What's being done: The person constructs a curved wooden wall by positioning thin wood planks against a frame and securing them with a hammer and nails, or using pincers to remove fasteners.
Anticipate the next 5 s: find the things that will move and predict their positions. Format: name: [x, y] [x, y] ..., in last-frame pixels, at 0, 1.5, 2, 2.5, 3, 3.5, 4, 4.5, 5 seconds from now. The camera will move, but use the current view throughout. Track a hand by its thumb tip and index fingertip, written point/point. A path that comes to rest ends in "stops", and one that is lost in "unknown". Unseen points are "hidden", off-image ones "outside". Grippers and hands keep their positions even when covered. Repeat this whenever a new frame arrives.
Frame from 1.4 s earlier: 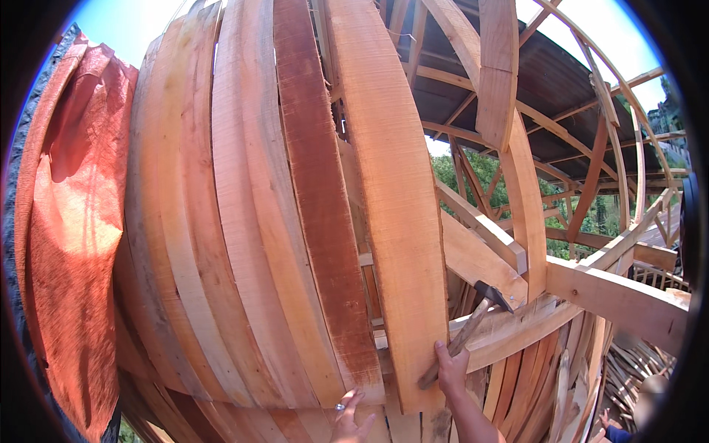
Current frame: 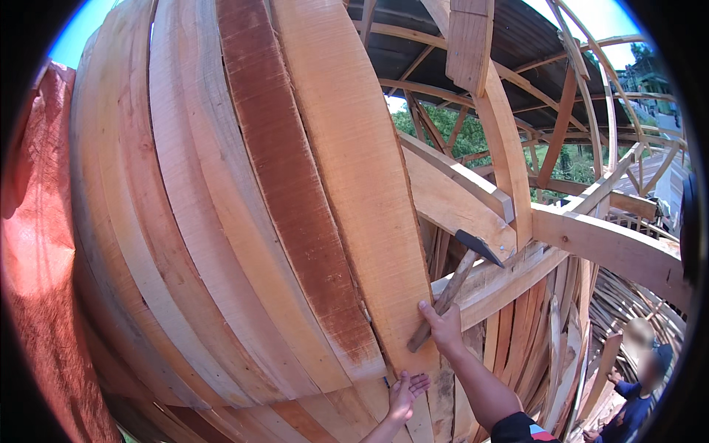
hammer with wooden handle: [452, 288] [455, 276] [497, 375] [520, 364] [498, 330] [486, 365] [484, 385] [459, 379] [434, 422]
orange-tan wooden plank: [360, 177] [366, 205] [416, 304] [422, 287] [449, 340] [422, 353] [411, 361] [425, 360] [391, 411]
left hand: [403, 372]/[419, 375] [408, 368]/[421, 372] [379, 357]/[383, 329] [420, 402]/[421, 400] [436, 425]/[435, 419] [416, 372]/[407, 352] [411, 412]/[409, 413] [406, 441]/[407, 438] [384, 429]/[377, 414]
right hand: [422, 301]/[422, 305] [428, 286]/[430, 297] [469, 380]/[470, 383] [492, 375]/[497, 361] [487, 314]/[491, 306] [463, 367]/[466, 360] [464, 392]/[465, 384] [438, 384]/[438, 384] [416, 426]/[419, 427]

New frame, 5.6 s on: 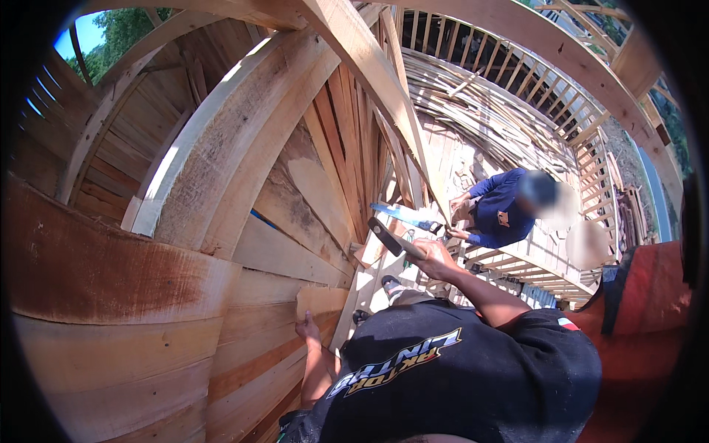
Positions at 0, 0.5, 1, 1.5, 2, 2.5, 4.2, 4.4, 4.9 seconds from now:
hammer with wooden handle: [412, 250] [455, 148] [440, 101] [418, 91] [414, 80] outside [315, 148] [263, 111] [215, 74]
pale pinkish-tan wooden plank: [382, 83] [382, 83] [382, 83] [352, 58] [330, 52] outside hidden hidden hidden
left hand: [307, 311]/[304, 309] [315, 311]/[313, 311] [295, 324]/[303, 325] [343, 242]/[338, 235] [394, 155]/[372, 139] [390, 164]/[374, 160] unknown
right hand: [408, 259]/[411, 253] [436, 163]/[436, 159] [420, 111]/[422, 100] [403, 93]/[401, 83] [395, 88]/[391, 94] outside [290, 161]/[280, 165] [238, 129]/[235, 136] [181, 90]/[182, 104]

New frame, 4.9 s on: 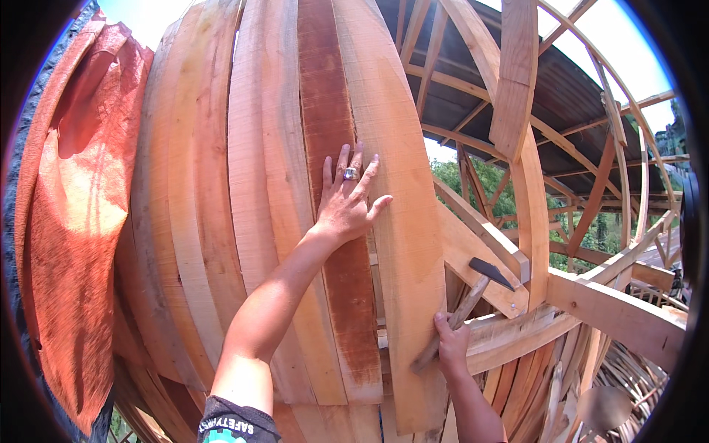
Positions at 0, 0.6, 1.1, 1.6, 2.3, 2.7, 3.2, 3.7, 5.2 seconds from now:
hammer with wooden handle: [456, 319] [449, 306] [449, 305] [452, 303] [453, 308] [452, 295] [442, 301] [439, 319] [482, 404]
pale pinkish-tan wooden plank: [401, 199] [397, 240] [406, 301] [416, 311] [416, 321] [415, 270] [393, 200] [393, 207] [375, 302]
left hand: [388, 196]/[375, 157] [371, 196]/[368, 160] outside/[396, 442] [402, 415]/[406, 412] [401, 411]/[406, 409] [403, 412]/[407, 408] [399, 408]/[403, 409] [398, 418]/[402, 419] [396, 414]/[396, 417]
right hand: [440, 314]/[437, 319] [428, 301]/[425, 304] [430, 295]/[428, 297] [432, 295]/[436, 291] [430, 309]/[440, 304] [431, 307]/[438, 308] [429, 314]/[433, 313] [429, 331]/[433, 322] [464, 406]/[470, 396]

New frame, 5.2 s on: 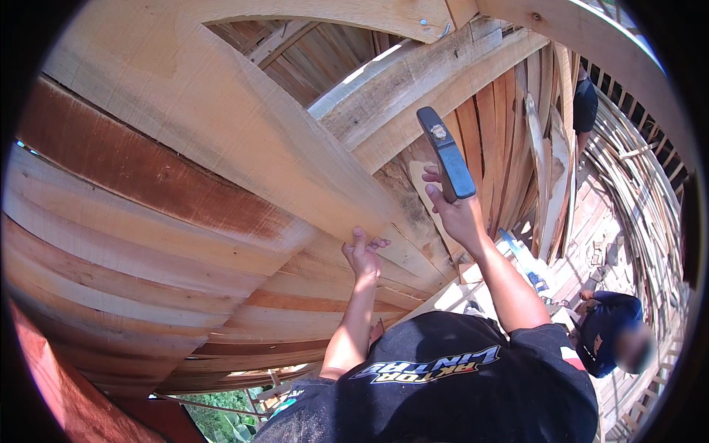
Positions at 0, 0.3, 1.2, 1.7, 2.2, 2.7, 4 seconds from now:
hammer with wooden handle: [449, 177] [398, 188] [413, 202] [418, 202] [401, 202] [389, 202] [437, 263]
pale pinkish-tan wooden plank: [238, 122] [226, 127] [284, 105] [275, 105] [264, 154] [247, 144] [262, 166]
left hand: [354, 227]/[359, 226] [352, 227]/[362, 222] [359, 223]/[370, 219] [377, 234]/[377, 227] [297, 96]/[284, 38] [240, 73]/[229, 46] [239, 111]/[238, 79]
right hand: [427, 189]/[427, 170] [381, 204]/[382, 192] [390, 208]/[399, 195] [396, 200]/[402, 191] [378, 205]/[383, 198] [368, 204]/[374, 197] [424, 257]/[426, 262]

